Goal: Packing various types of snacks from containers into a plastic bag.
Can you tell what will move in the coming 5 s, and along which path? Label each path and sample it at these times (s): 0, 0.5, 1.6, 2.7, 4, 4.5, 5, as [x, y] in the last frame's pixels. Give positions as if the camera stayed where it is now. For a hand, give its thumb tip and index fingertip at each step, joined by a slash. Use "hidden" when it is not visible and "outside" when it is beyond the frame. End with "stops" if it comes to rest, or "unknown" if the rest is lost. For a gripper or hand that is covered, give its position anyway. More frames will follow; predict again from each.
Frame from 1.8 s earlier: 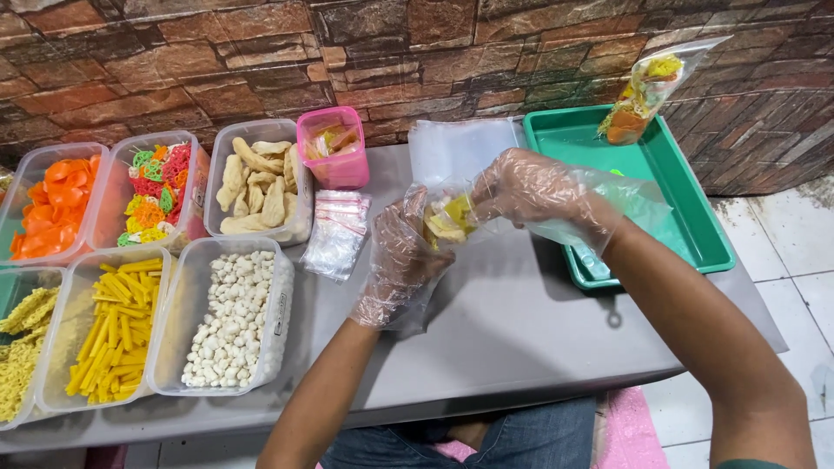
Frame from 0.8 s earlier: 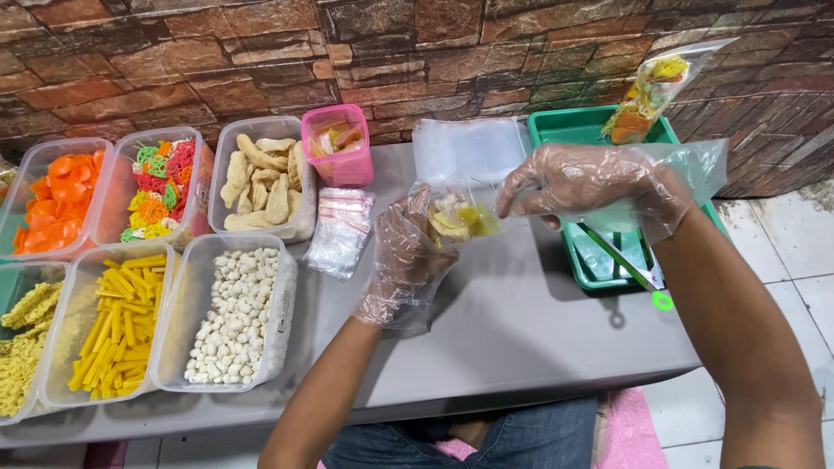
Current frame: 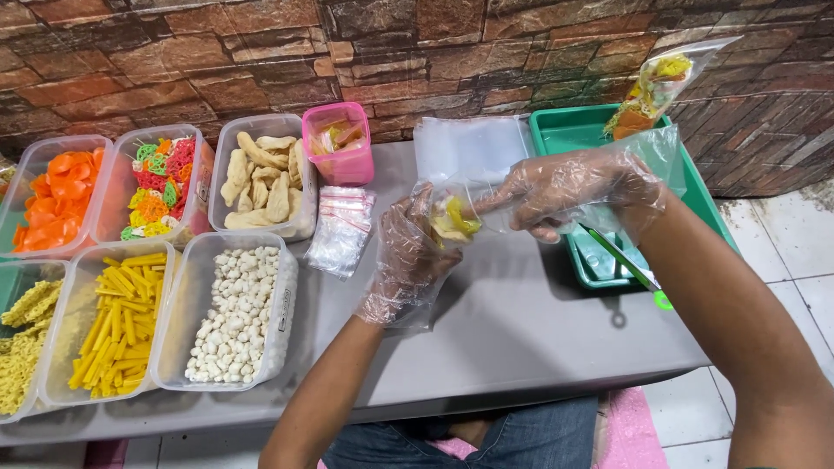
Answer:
clear zip bag of mixed snacks: [453, 219] [455, 218] [452, 236] [445, 245] [442, 247] [444, 239] [444, 240]
left hand: [454, 247]/[428, 185] [450, 248]/[428, 188] [435, 203]/[431, 191] [440, 212]/[436, 199] [446, 212]/[444, 197] [439, 209]/[430, 200] [442, 215]/[434, 206]
right hand: [516, 222]/[516, 229] [504, 220]/[486, 220] [488, 230]/[483, 216] [457, 236]/[465, 233] [454, 227]/[452, 218] [461, 214]/[456, 190] [463, 217]/[451, 179]

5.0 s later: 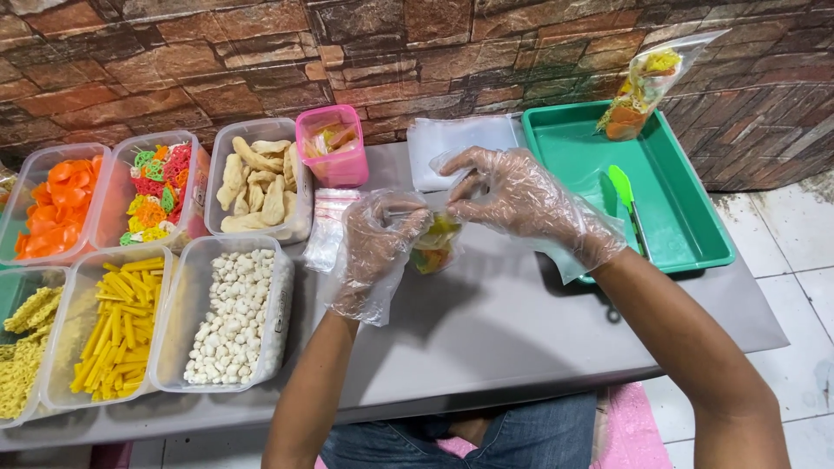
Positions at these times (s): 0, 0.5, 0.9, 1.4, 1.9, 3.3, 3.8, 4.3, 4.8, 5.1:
left hand: [433, 214]/[425, 205] [447, 212]/[435, 198] [445, 211]/[436, 198] [455, 214]/[440, 204] [453, 212]/[439, 206] [418, 206]/[406, 201] [435, 205]/[419, 198] [451, 210]/[439, 204] [433, 208]/[423, 198] [428, 204]/[419, 197]
right hand: [453, 215]/[440, 178] [447, 214]/[430, 178] [450, 212]/[443, 154] [447, 217]/[450, 202] [440, 210]/[447, 204] [461, 203]/[475, 202] [466, 203]/[476, 198] [449, 214]/[456, 212] [456, 203]/[461, 198] [460, 200]/[471, 195]

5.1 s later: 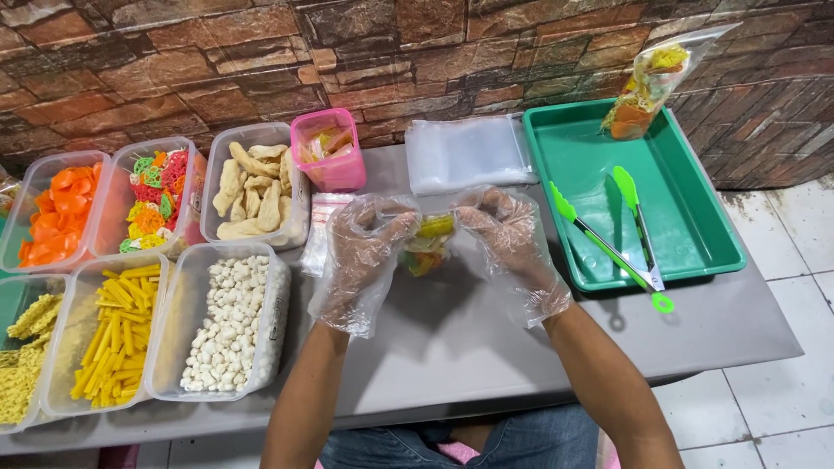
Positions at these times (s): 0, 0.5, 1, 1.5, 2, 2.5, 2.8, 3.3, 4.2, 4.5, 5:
clear zip bag of mixed snacks: [427, 241] [425, 237] [423, 226] [422, 223] [425, 230] [433, 229] [424, 227] [420, 230] [426, 228] [432, 226] [442, 216]
left hand: [421, 213]/[411, 205] [392, 202]/[390, 198] [393, 202]/[395, 194] [389, 205]/[386, 215] [396, 208]/[392, 215] [399, 220]/[393, 224] [393, 212]/[392, 218] [384, 219]/[388, 224] [397, 217]/[393, 225] [401, 210]/[398, 218] [413, 221]/[408, 228]
right hand: [454, 208]/[465, 203] [461, 200]/[469, 196] [433, 230]/[443, 214] [431, 218]/[441, 217] [449, 222]/[454, 214] [456, 213]/[457, 211] [451, 212]/[454, 208] [442, 231]/[458, 230] [455, 214]/[463, 217] [450, 212]/[458, 210] [462, 206]/[467, 207]

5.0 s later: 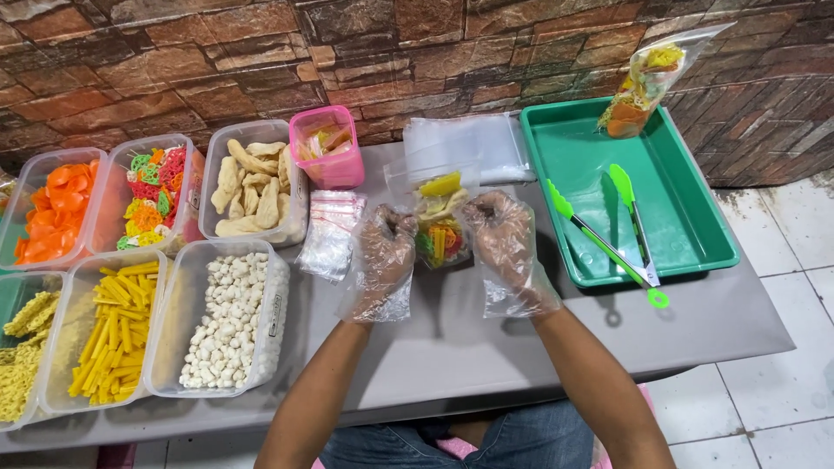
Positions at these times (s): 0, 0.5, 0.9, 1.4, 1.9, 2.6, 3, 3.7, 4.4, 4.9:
clear zip bag of mixed snacks: [440, 212] [433, 214] [435, 202] [437, 198] [440, 195] [436, 186] [432, 185] [442, 199] [452, 236] [441, 232]
left hand: [411, 217]/[406, 224] [406, 216]/[403, 221] [404, 210]/[402, 206] [404, 213]/[404, 209] [417, 227]/[411, 228] [420, 226]/[416, 227] [429, 225]/[424, 217] [446, 236]/[436, 212] [463, 245]/[437, 204] [432, 207]/[426, 211]
right hand: [460, 202]/[465, 203] [459, 202]/[468, 205] [451, 215]/[461, 207] [455, 208]/[463, 203] [462, 222]/[463, 218] [461, 220]/[457, 217] [464, 210]/[461, 207] [454, 218]/[450, 218] [468, 241]/[449, 224] [460, 200]/[456, 194]

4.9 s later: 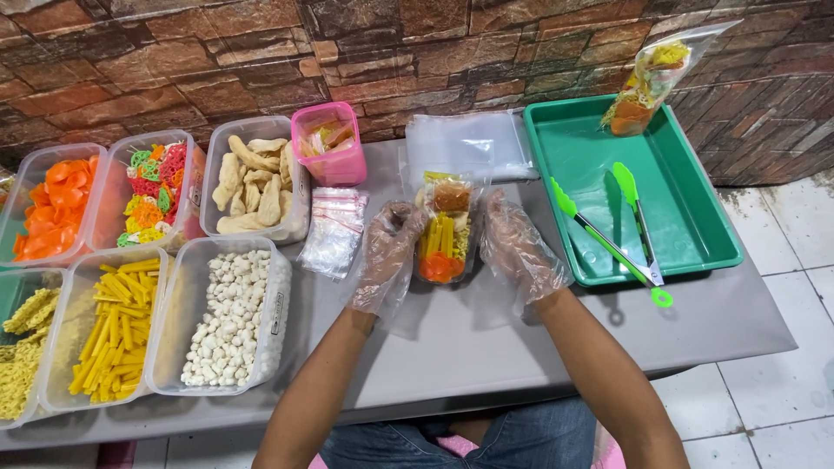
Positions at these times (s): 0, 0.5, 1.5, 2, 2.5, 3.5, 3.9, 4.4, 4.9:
clear zip bag of mixed snacks: [446, 229] [442, 218] [444, 216] [443, 211] [444, 208] [451, 190] [463, 200] [464, 208] [452, 173]
left hand: [436, 204]/[430, 208] [421, 201]/[415, 204] [410, 202]/[411, 201] [408, 209]/[409, 206] [416, 211]/[416, 208] [444, 219]/[436, 215] [436, 217]/[435, 210] [440, 216]/[436, 186] [433, 217]/[428, 211]
right hand: [465, 197]/[461, 190] [471, 200]/[475, 196] [471, 200]/[475, 194] [472, 198]/[475, 189] [475, 192]/[476, 184] [419, 242]/[483, 174] [435, 254]/[462, 173] [450, 233]/[459, 202] [438, 239]/[478, 166]

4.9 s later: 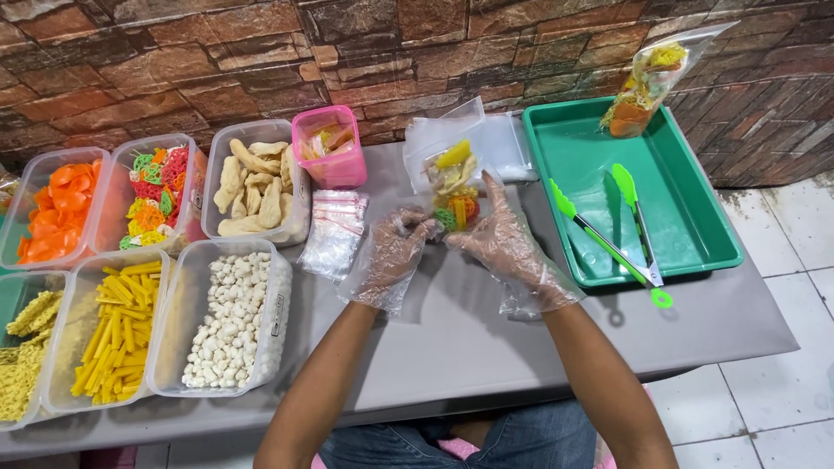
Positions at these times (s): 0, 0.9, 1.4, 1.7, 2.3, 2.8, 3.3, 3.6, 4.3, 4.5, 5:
clear zip bag of mixed snacks: [451, 176] [488, 180] [604, 80] [608, 76] [586, 83] [585, 81] [587, 80] [588, 83] stops
left hand: [432, 219]/[427, 213] [426, 210]/[439, 213] [416, 204]/[429, 209] [415, 205]/[428, 210] [420, 204]/[433, 213] [418, 203]/[432, 211] [421, 206]/[433, 213] [425, 205]/[435, 213] [425, 219]/[423, 215] [423, 222]/[408, 232] [422, 227]/[397, 233]
right hand: [437, 241]/[476, 169] [433, 220]/[480, 179] [534, 135]/[604, 87] [554, 125]/[628, 86] [538, 125]/[604, 101] [533, 124]/[606, 99] [540, 128]/[610, 100] [548, 139]/[600, 111] [479, 191]/[482, 185] [444, 221]/[444, 221] [449, 224]/[451, 217]

